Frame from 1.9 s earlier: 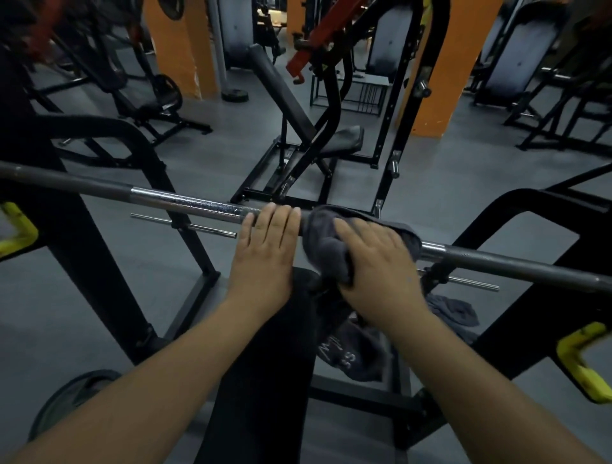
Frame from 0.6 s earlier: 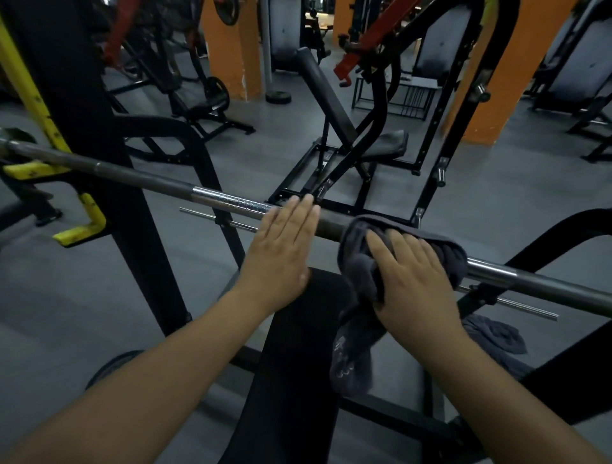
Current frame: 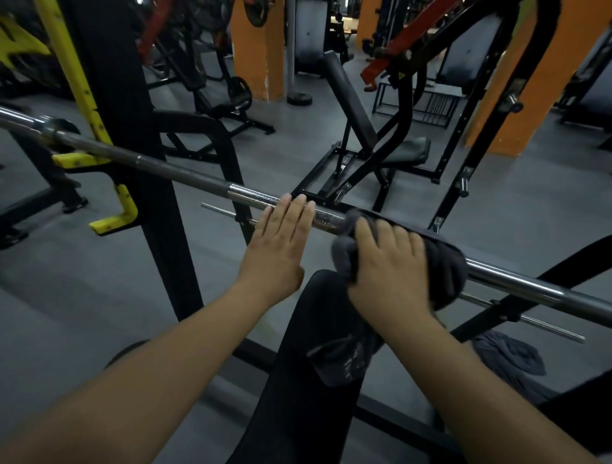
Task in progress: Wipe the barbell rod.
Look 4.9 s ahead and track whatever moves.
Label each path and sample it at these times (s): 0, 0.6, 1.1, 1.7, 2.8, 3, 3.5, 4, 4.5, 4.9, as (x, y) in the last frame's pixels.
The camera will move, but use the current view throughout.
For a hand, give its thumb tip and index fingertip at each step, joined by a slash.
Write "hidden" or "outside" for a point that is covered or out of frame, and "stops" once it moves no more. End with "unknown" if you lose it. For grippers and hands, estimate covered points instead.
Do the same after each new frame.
dark gray towel with white logo: (378, 279) (356, 274) (345, 270) (319, 259) (284, 243) (264, 239) (259, 231) (248, 230) (229, 206) (204, 214)
left hand: (295, 265)/(305, 202) (291, 260)/(307, 203) (273, 258)/(287, 197) (228, 233)/(223, 173) (219, 226)/(226, 170) (217, 224)/(219, 169) (203, 211)/(200, 164) (184, 212)/(185, 162) (162, 207)/(172, 156) (150, 200)/(152, 152)
right hand: (354, 276)/(363, 220) (341, 265)/(343, 216) (340, 269)/(339, 215) (311, 263)/(307, 206) (277, 243)/(250, 187) (249, 226)/(238, 197) (243, 232)/(216, 177) (237, 229)/(207, 186) (209, 214)/(199, 170) (177, 194)/(172, 155)

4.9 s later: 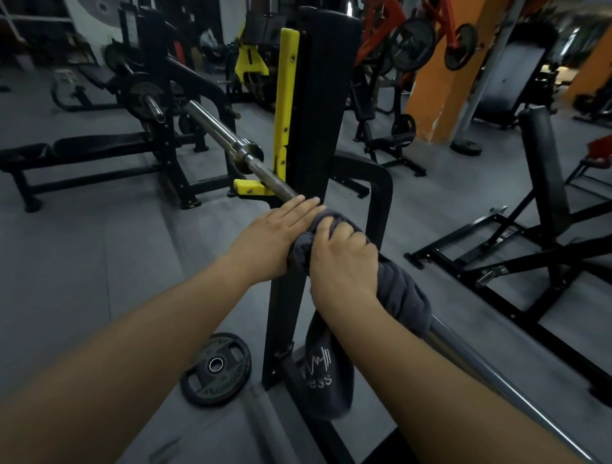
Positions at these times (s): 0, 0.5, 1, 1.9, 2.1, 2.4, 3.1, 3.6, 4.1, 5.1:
dark gray towel with white logo: (344, 297) (456, 402) outside outside outside outside outside outside outside (354, 302)
left hand: (294, 251)/(318, 204) (385, 344)/(421, 282) outside/(609, 434) outside outside outside outside outside (398, 382)/(456, 327) (291, 258)/(324, 214)
right hand: (325, 260)/(337, 216) (426, 380)/(450, 311) outside outside outside outside outside outside (484, 460)/(530, 390) (327, 293)/(371, 256)

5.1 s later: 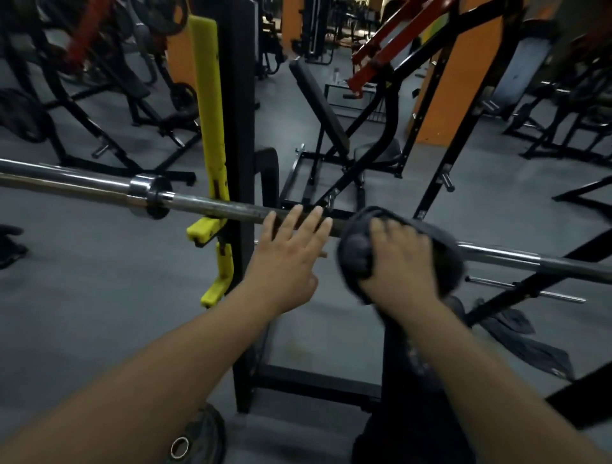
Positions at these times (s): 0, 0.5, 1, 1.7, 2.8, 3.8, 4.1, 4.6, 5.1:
dark gray towel with white logo: (392, 266) (325, 239) (307, 247) (287, 257) (253, 247) (220, 257) (241, 242) (296, 269) (354, 268)
left hand: (313, 269)/(326, 214) (265, 257)/(272, 199) (251, 256)/(252, 206) (246, 261)/(250, 207) (209, 246)/(201, 184) (190, 245)/(186, 178) (188, 267)/(202, 203) (232, 261)/(254, 212) (263, 256)/(272, 197)
right hand: (364, 275)/(378, 227) (290, 254)/(298, 210) (284, 259)/(280, 209) (284, 242)/(281, 209) (265, 252)/(261, 207) (222, 234)/(196, 200) (220, 251)/(214, 208) (303, 258)/(304, 213) (371, 270)/(376, 226)

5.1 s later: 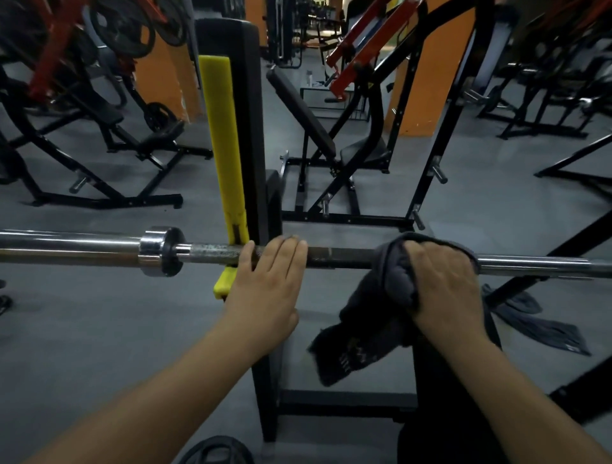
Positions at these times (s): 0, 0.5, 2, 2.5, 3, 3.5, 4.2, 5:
dark gray towel with white logo: (394, 298) (425, 300) (543, 304) (587, 296) outside (576, 311) (487, 327) outside
left hand: (296, 301)/(299, 236) (368, 291)/(364, 231) (459, 302)/(459, 241) (476, 298)/(487, 246) (561, 294)/(570, 245) (549, 292)/(563, 236) (426, 326)/(427, 267) unknown
right hand: (411, 298)/(412, 250) (427, 291)/(435, 246) (540, 294)/(555, 254) (569, 306)/(571, 259) outside (581, 287)/(574, 259) (481, 299)/(493, 279) unknown

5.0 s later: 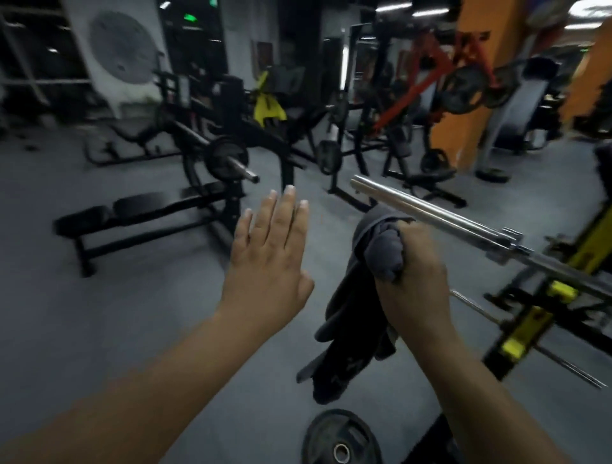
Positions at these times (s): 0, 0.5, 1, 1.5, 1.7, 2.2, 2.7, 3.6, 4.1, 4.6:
dark gray towel with white logo: (363, 297) (223, 262) (218, 187) (170, 166) (153, 148) (164, 138) (179, 130) (211, 149) (208, 147) (212, 143)
left hand: (299, 272)/(295, 204) (141, 238)/(119, 183) (180, 173)/(168, 137) (145, 149)/(135, 122) (136, 139)/(131, 116) (144, 126)/(144, 108) (167, 128)/(171, 114) (197, 138)/(206, 128) (201, 141)/(211, 132) (202, 143)/(213, 134)
right hand: (385, 260)/(384, 236) (221, 224)/(216, 215) (216, 171)/(213, 163) (172, 151)/(171, 144) (159, 136)/(159, 131) (171, 131)/(164, 122) (181, 132)/(181, 124) (212, 151)/(220, 139) (205, 146)/(219, 141) (204, 148)/(215, 141)

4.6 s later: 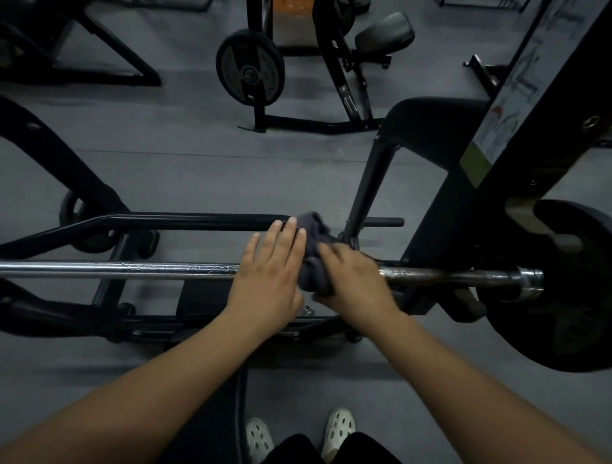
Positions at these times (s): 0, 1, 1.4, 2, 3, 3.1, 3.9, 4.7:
dark gray towel with white logo: (320, 260) (403, 284) (411, 279) (388, 297) (410, 287) (364, 277) (397, 281) (386, 284)
left hand: (291, 290)/(296, 230) (307, 324)/(320, 262) (309, 323)/(319, 264) (309, 316)/(318, 263) (311, 283)/(310, 266) (313, 288)/(311, 265) (300, 317)/(304, 266) (294, 312)/(303, 266)
right hand: (313, 299)/(317, 244) (389, 295)/(397, 246) (410, 303)/(417, 253) (375, 306)/(387, 256) (401, 304)/(408, 265) (351, 310)/(356, 266) (384, 309)/(385, 267) (374, 306)/(377, 262)

